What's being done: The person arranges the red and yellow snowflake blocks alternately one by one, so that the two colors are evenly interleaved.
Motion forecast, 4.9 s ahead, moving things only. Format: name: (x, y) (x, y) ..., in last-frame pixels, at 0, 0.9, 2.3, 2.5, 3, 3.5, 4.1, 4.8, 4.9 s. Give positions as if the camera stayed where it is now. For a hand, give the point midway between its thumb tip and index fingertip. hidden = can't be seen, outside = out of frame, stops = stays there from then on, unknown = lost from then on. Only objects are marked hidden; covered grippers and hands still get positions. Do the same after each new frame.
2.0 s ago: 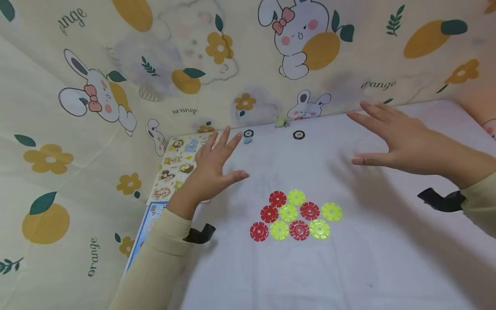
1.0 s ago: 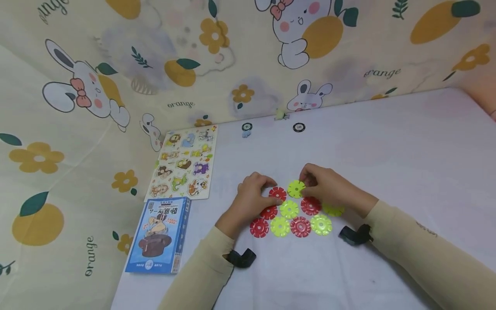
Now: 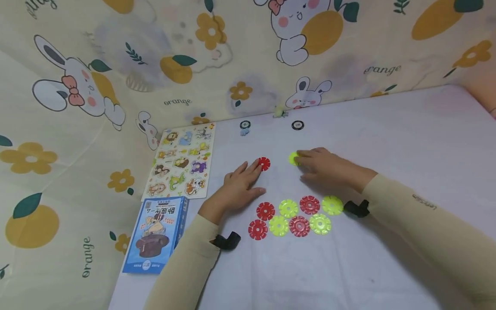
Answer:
yellow snowflake block: (295, 158) (283, 158) stops
red snowflake block: (309, 205) (309, 205) (304, 158) (302, 158) (294, 156) stops
yellow snowflake block: (332, 205) (332, 205) (332, 205) (332, 205) (332, 205) (332, 205) (331, 204) (319, 154) (318, 155)
left hand: (268, 176) (274, 174) (282, 173) stops
right hand: (303, 167) (286, 174) (312, 154) (309, 162) (301, 171) (312, 158) (335, 205) (325, 151) (324, 154)

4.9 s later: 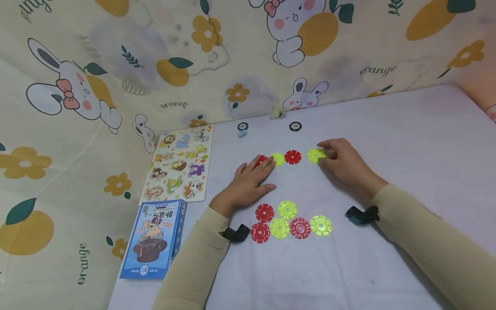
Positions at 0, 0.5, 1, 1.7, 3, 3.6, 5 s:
red snowflake block: (265, 213) (265, 213) (265, 213) (266, 213) (327, 152) stops
yellow snowflake block: (288, 210) (288, 210) (288, 210) (288, 210) (288, 210) (288, 210) (352, 153)
right hand: (322, 155) (313, 169) (301, 174) (272, 212) (331, 164) (324, 157) (361, 147)

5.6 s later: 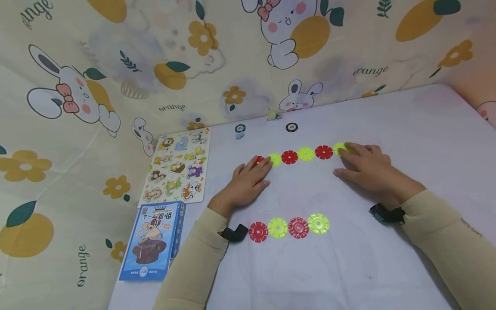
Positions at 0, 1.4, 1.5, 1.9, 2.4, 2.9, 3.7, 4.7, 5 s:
red snowflake block: (298, 227) (318, 177) (335, 159) (364, 148) stops
yellow snowflake block: (319, 224) (319, 224) (319, 224) (319, 224) (319, 224) (319, 224) (318, 223) (367, 157) (379, 141)
right hand: (341, 162) (322, 173) (339, 156) (371, 144) (360, 160) (352, 147) (322, 221) unknown

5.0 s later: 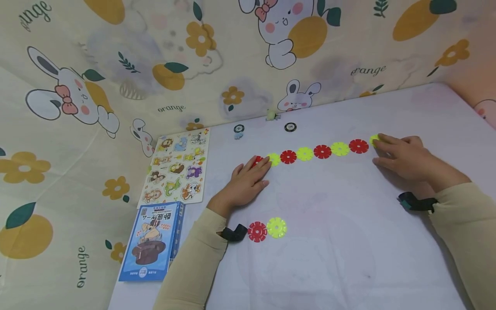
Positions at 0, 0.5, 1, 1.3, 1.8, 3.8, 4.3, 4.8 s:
red snowflake block: (257, 232) (257, 232) (257, 232) (257, 232) (257, 232) (398, 140) stops
right hand: (376, 151) (372, 149) (326, 156) (276, 206) (256, 236) (403, 138) (394, 139) (344, 167)

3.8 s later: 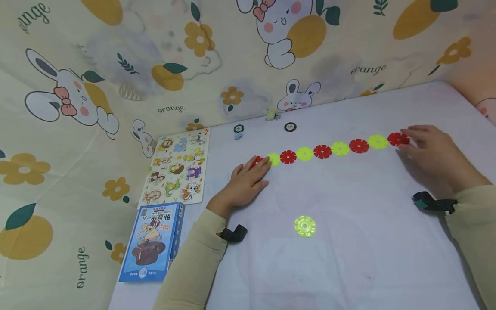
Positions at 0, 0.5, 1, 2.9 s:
right hand: (404, 138) (394, 139) (343, 167) unknown

